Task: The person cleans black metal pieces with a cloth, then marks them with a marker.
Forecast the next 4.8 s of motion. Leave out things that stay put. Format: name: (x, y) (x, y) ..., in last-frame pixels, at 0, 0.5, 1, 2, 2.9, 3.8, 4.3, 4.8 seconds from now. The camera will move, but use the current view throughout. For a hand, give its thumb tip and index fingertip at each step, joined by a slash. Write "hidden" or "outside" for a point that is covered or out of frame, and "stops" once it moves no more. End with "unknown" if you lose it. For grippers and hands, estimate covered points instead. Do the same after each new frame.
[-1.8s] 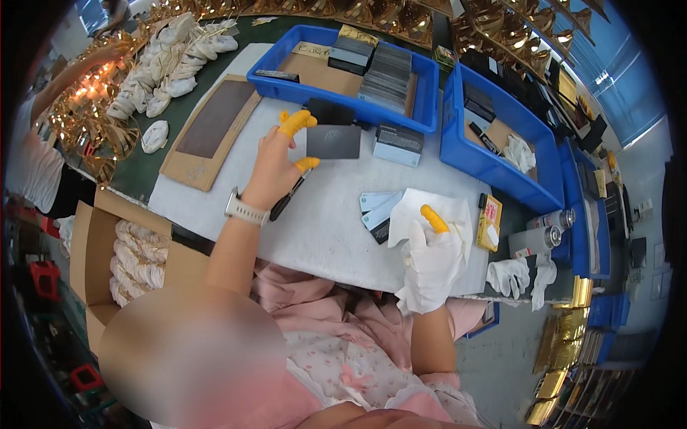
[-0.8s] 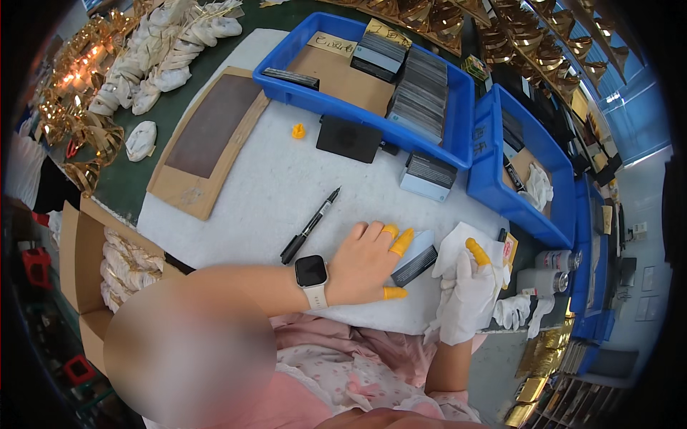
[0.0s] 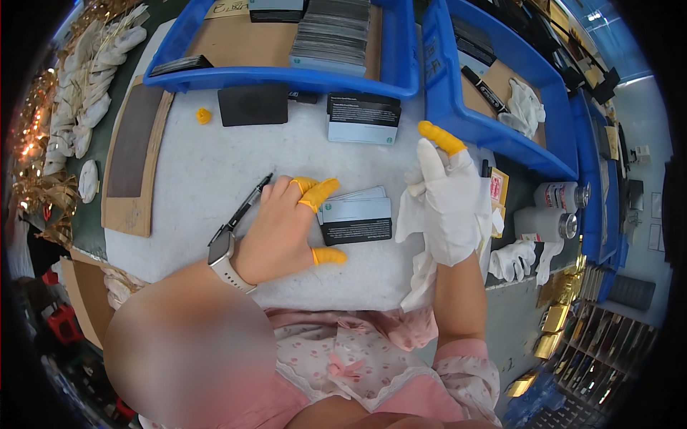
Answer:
black metal card with emblem and blue-striped back: (355, 221) (358, 226) (354, 215) (357, 190) (360, 193) (376, 164) (363, 191) (348, 203)
small stack of blue and black cards: (359, 196) (333, 230) stops
white cleaning cloth: (416, 225) (420, 224) (460, 217) (466, 226) (467, 223) (469, 224) (466, 217) (464, 220)
slim black marker: (242, 210) (242, 210) (221, 228) (216, 221) (224, 229) stops
left hand: (340, 254)/(335, 186) (335, 252)/(338, 189) (325, 249)/(312, 168) (328, 233)/(318, 171) (327, 242)/(319, 174) (343, 243)/(329, 163) (351, 246)/(334, 169) (284, 172)/(266, 136)
right hand: (423, 145)/(423, 129) (418, 147)/(416, 132) (394, 190)/(383, 151) (419, 162)/(412, 139) (407, 169)/(407, 143) (406, 175)/(423, 143) (381, 203)/(403, 158) (384, 208)/(401, 162)

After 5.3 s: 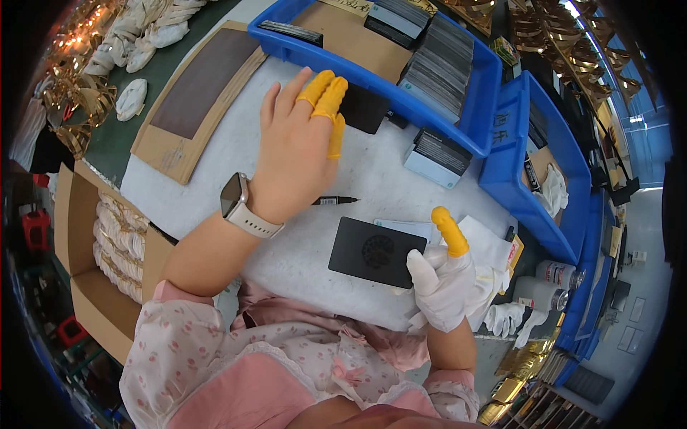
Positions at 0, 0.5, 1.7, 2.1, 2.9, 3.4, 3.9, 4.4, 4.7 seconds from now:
black metal card with emblem and blue-striped back: (377, 252) (399, 239) (399, 250) (405, 255) (376, 300) (367, 293) (355, 289) stops
white cleaning cloth: (483, 261) (491, 270) (454, 259) (476, 293) (501, 335) (447, 320) (430, 301) (427, 303) (434, 309)
left hand: (323, 132)/(326, 114) (352, 269)/(389, 195) (358, 265)/(386, 219) (371, 272)/(390, 223) (351, 317)/(360, 281) (340, 313)/(353, 264) (331, 303)/(341, 265) (331, 302)/(342, 260) (329, 300)/(345, 267)
right hand: (408, 254)/(432, 212) (435, 238)/(458, 208) (489, 209)/(483, 196) (574, 273)/(573, 245) (549, 341)/(560, 313) (421, 307)/(434, 300) (361, 293)/(365, 281) (346, 297)/(347, 286) (370, 296)/(370, 282)

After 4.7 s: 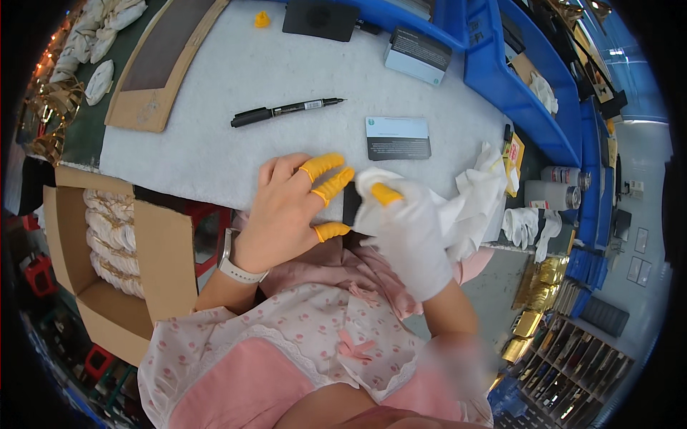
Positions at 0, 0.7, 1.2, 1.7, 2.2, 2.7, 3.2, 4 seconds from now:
black metal card with emblem and blue-striped back: (360, 204) (381, 202) (377, 201) (353, 204) (370, 179) (388, 207) (402, 238) (402, 220)
white cleaning cloth: (451, 208) (453, 215) (453, 214) (437, 213) (449, 215) (486, 217) (492, 204) (497, 205)
left hand: (334, 224)/(345, 178) (336, 235)/(348, 183) (334, 239)/(347, 182) (344, 230)/(346, 179) (341, 216)/(334, 164) (355, 241)/(355, 185) (375, 261)/(383, 215) (369, 250)/(366, 192)
right hand: (379, 204)/(375, 190) (362, 231)/(354, 217) (374, 240)/(374, 230) (490, 191)/(488, 188) (445, 210)/(455, 185) (486, 243)/(482, 218) (393, 203)/(409, 173) (448, 192)/(460, 152)

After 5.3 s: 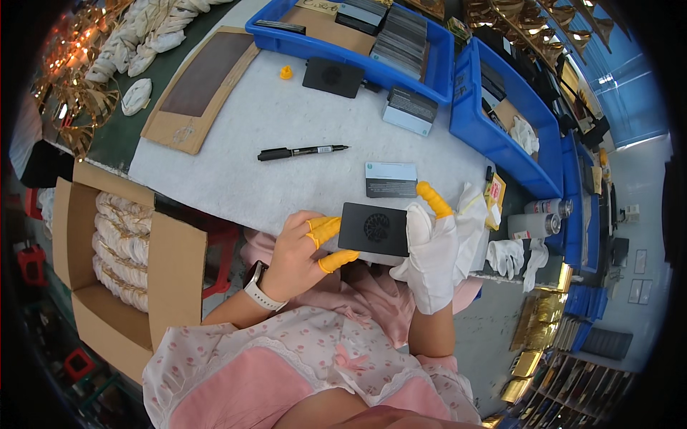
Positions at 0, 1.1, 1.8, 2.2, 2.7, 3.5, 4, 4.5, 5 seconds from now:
black metal card with emblem and blue-striped back: (376, 228) (364, 225) (375, 227) (383, 254) (382, 226) (376, 271) (380, 277) (382, 283) (377, 265)
white cleaning cloth: (466, 227) (444, 222) (461, 198) (453, 203) stops
left hand: (350, 256)/(344, 224) (346, 259)/(330, 205) (356, 259)/(341, 211) (360, 279)/(354, 231) (379, 283)/(354, 200) (368, 308)/(370, 237) (369, 311)/(377, 241) (373, 314)/(380, 246) (371, 303)/(371, 234)
right hand: (409, 210)/(421, 190) (456, 201)/(464, 185) (441, 221)/(451, 210) (442, 200)/(450, 188) (404, 219)/(426, 197) (442, 208)/(454, 187) (423, 216)/(437, 194) (420, 210)/(434, 185) (429, 209)/(433, 194)

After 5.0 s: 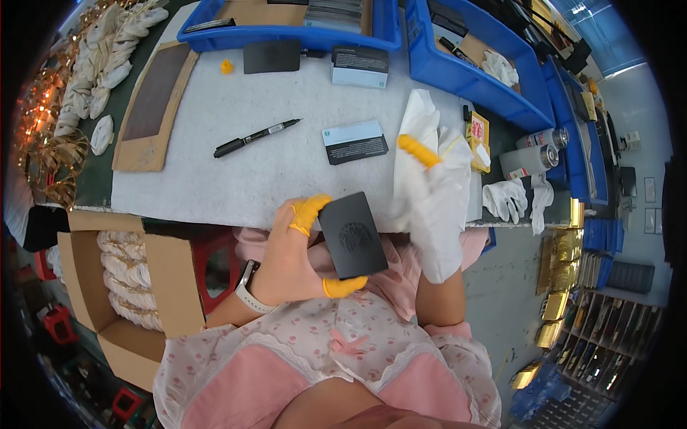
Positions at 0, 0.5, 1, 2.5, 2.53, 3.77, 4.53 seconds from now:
black metal card with emblem and blue-striped back: (353, 236) (308, 187) (335, 213) (293, 201) (295, 201) (293, 200) hidden
slim black marker: (257, 136) (257, 136) (257, 136) (319, 90) (337, 102) (342, 165) (341, 165)
left hand: (358, 277)/(338, 205) (328, 223)/(275, 166) (353, 251)/(308, 189) (315, 227)/(261, 190) stops
right hand: (398, 165)/(401, 148) (385, 206)/(403, 169) (384, 184)/(384, 170) (304, 139)/(309, 135) (305, 145)/(310, 141) (308, 196)/(287, 168) (307, 195)/(286, 169)

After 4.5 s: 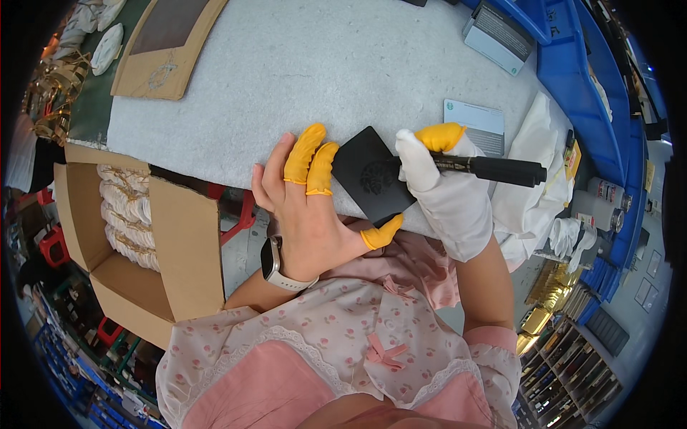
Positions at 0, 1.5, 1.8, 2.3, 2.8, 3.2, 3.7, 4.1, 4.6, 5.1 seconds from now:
black metal card with emblem and blue-striped back: hidden (374, 176) (375, 176) (369, 173) (342, 157) (338, 158) (331, 157) (323, 153) (318, 146) (320, 147)
slim black marker: (470, 165) (440, 130) (448, 152) (515, 197) (463, 281) (480, 279) (599, 318) (637, 245) stops
right hand: (394, 174)/(383, 136) (413, 125)/(418, 89) (406, 140)/(429, 108) (490, 157)/(463, 134) (436, 267)/(443, 256) (454, 257)/(463, 245) (593, 272)/(598, 269) (634, 215)/(619, 218) (622, 210)/(627, 202) (622, 211)/(627, 203)

